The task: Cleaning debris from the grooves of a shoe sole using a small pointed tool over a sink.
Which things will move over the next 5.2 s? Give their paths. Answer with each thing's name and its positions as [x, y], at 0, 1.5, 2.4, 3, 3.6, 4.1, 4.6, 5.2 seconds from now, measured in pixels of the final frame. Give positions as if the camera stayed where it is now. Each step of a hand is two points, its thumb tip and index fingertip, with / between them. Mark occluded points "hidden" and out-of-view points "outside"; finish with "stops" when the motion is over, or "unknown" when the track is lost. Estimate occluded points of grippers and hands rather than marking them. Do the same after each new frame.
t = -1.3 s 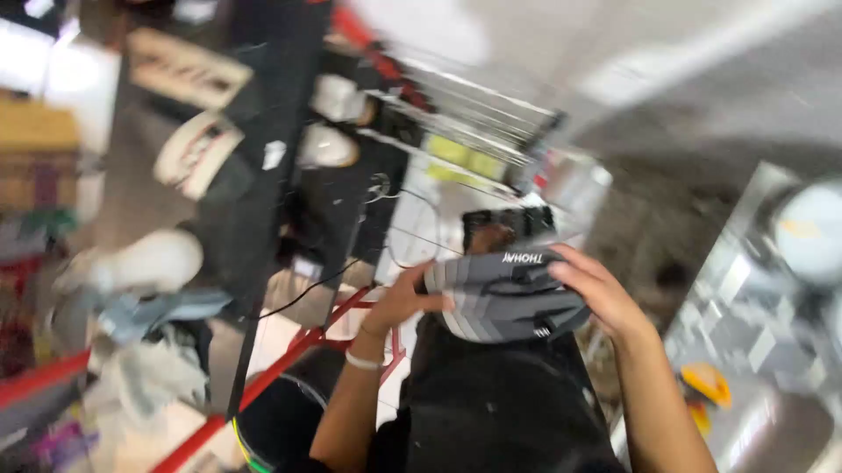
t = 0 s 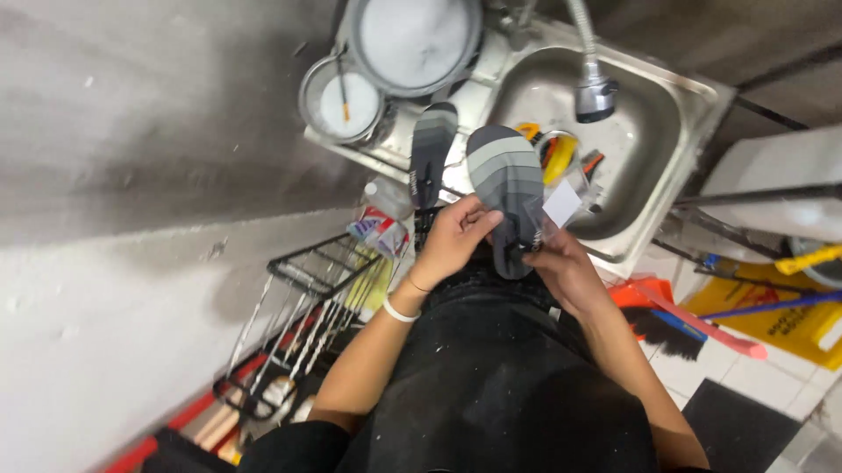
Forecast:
grey striped water shoe: [507, 194] [445, 176] [522, 232] [587, 231] [692, 212] [687, 208] [643, 173] [633, 178]
grey striped water shoe: [430, 155] [430, 155] [430, 155] [438, 140] [435, 156] stops
left hand: [496, 214]/[493, 216] [419, 191]/[417, 164] [521, 160]/[516, 155] [451, 153]/[440, 122] [601, 250]/[611, 242] [591, 254]/[583, 241] [590, 220]/[599, 227] [603, 233]/[610, 209]
right hand: [515, 254]/[524, 201] [466, 200]/[480, 170] [512, 201]/[513, 198] [593, 198]/[568, 208] [778, 213]/[692, 161] [757, 208]/[687, 166] [618, 198]/[690, 165] [620, 245]/[671, 198]

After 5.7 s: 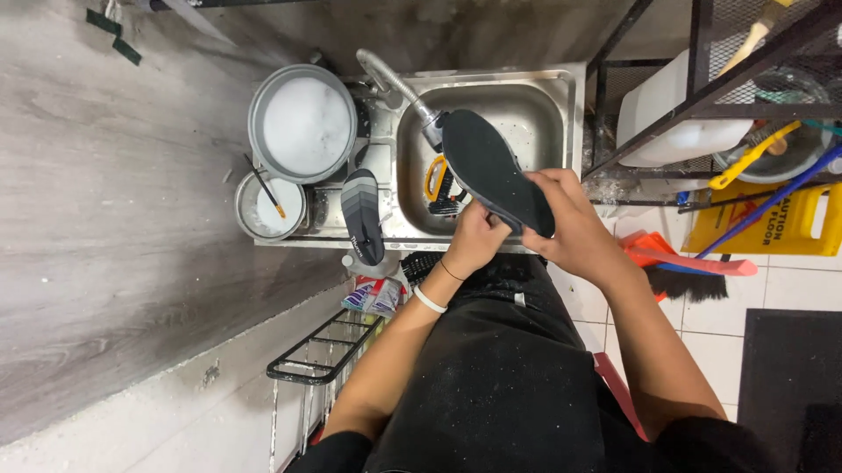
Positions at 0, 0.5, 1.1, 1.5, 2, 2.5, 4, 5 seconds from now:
grey striped water shoe: [496, 173] [516, 166] [521, 162] [523, 188] [523, 183] [613, 145] [466, 190] hidden
black insole with green heel pad: hidden hidden hidden hidden hidden [428, 242] [343, 330] outside
left hand: [503, 221]/[502, 203] [507, 208]/[516, 177] [517, 207]/[518, 207] [509, 217]/[485, 229] [488, 232]/[473, 234] [432, 263]/[423, 247] [349, 347]/[345, 332] outside
right hand: [524, 232]/[526, 177] [542, 215]/[548, 180] [534, 192]/[546, 168] [503, 164]/[502, 175] [554, 132]/[530, 146] [688, 124]/[596, 105] [441, 201]/[394, 180] [419, 219]/[378, 200]

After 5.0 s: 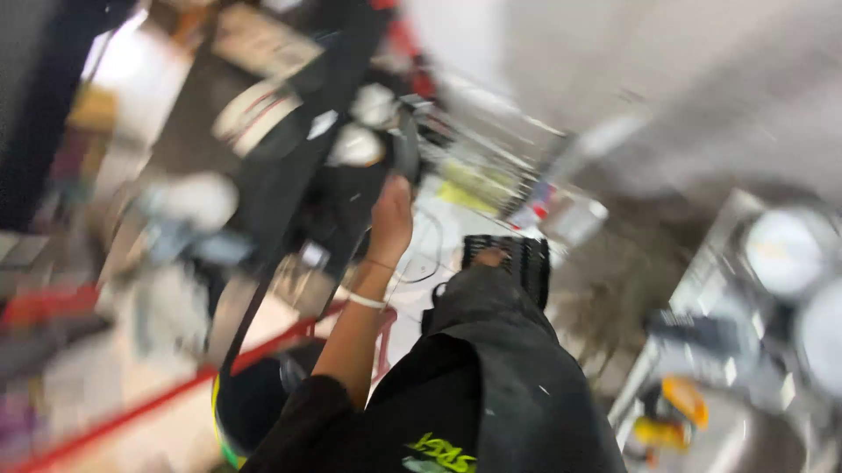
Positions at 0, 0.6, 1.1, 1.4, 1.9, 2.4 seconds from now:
black insole with green heel pad: [407, 145] outside outside outside stops
left hand: [408, 194]/[400, 171] outside outside outside outside outside
right hand: [694, 438]/[757, 433] outside outside outside outside outside

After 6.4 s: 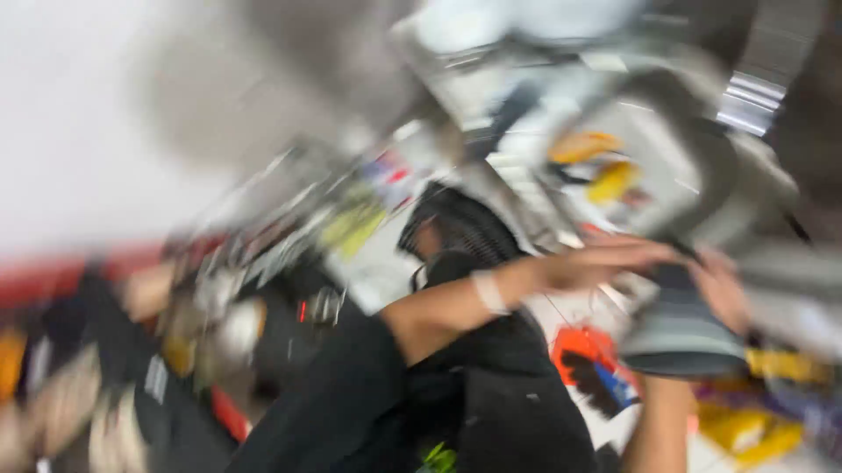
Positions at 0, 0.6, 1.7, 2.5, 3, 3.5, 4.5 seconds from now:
grey striped water shoe: [680, 322] [690, 283] [714, 231] [726, 184] [815, 141] outside outside
left hand: [646, 276]/[674, 268] outside [710, 234]/[707, 250] [713, 203]/[717, 194] [788, 177]/[805, 136] [817, 132]/[826, 101] outside

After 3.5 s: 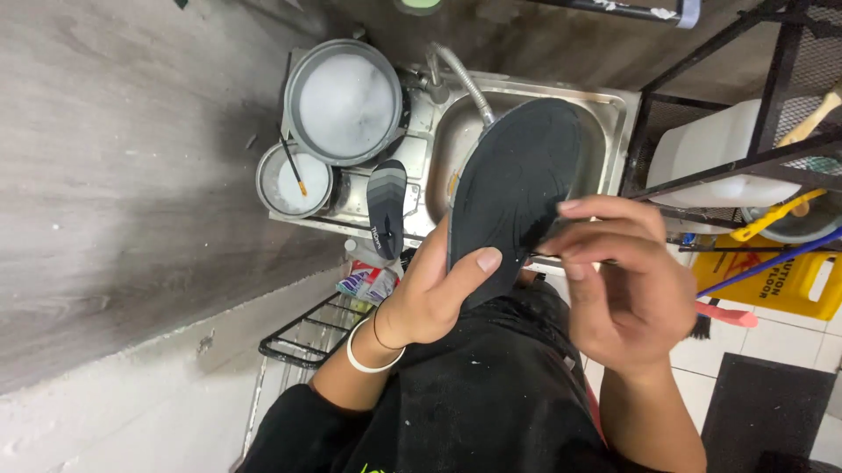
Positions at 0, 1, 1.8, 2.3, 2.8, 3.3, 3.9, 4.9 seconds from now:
grey striped water shoe: [513, 194] [531, 182] [554, 192] [548, 194] [547, 202] [543, 204] stops
small thin metal pick: [542, 254] [579, 241] [575, 258] [559, 261] [555, 258] stops
left hand: [493, 246]/[508, 197] [508, 217]/[531, 179] [526, 206]/[521, 247] [524, 207]/[513, 251] [526, 210]/[552, 228] [520, 206]/[507, 246] [517, 202]/[520, 238] [513, 204]/[511, 241]
right hand: [572, 254]/[574, 255] [611, 235]/[596, 236] [614, 263]/[588, 260] [595, 264]/[573, 261] [588, 269]/[568, 261] [587, 266]/[567, 258] [583, 261]/[565, 255] [585, 263]/[561, 254]

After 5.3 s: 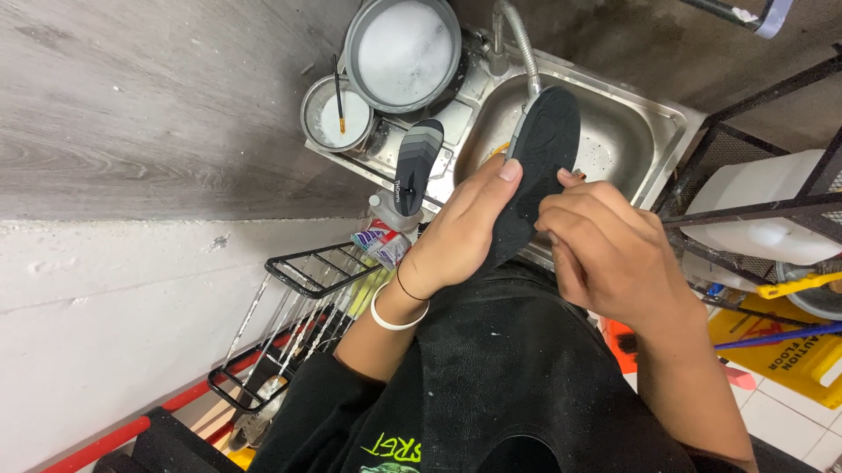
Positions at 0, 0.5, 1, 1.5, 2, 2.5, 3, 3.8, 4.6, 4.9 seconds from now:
grey striped water shoe: [533, 173] [539, 174] [540, 153] [551, 147] [544, 150] [554, 143] [561, 148] [555, 158] [476, 162] [473, 163]
small thin metal pick: [539, 230] [547, 221] [582, 230] [574, 225] [569, 224] [573, 205] [574, 214] [571, 231] [540, 254] [536, 257]
left hand: [513, 161]/[501, 200] [511, 167]/[508, 205] [507, 200]/[525, 133] [520, 187]/[534, 126] [505, 215]/[504, 180] [514, 182]/[532, 124] [517, 182]/[531, 133] [502, 201]/[507, 154] [440, 213]/[466, 158] [445, 224]/[467, 171]
right hand: [559, 228]/[544, 223] [565, 222]/[562, 219] [592, 219]/[583, 220] [575, 224]/[578, 220] [572, 220]/[565, 217] [580, 202]/[578, 199] [575, 211]/[575, 208] [586, 220]/[579, 221] [557, 256]/[558, 249] [554, 258]/[555, 253]

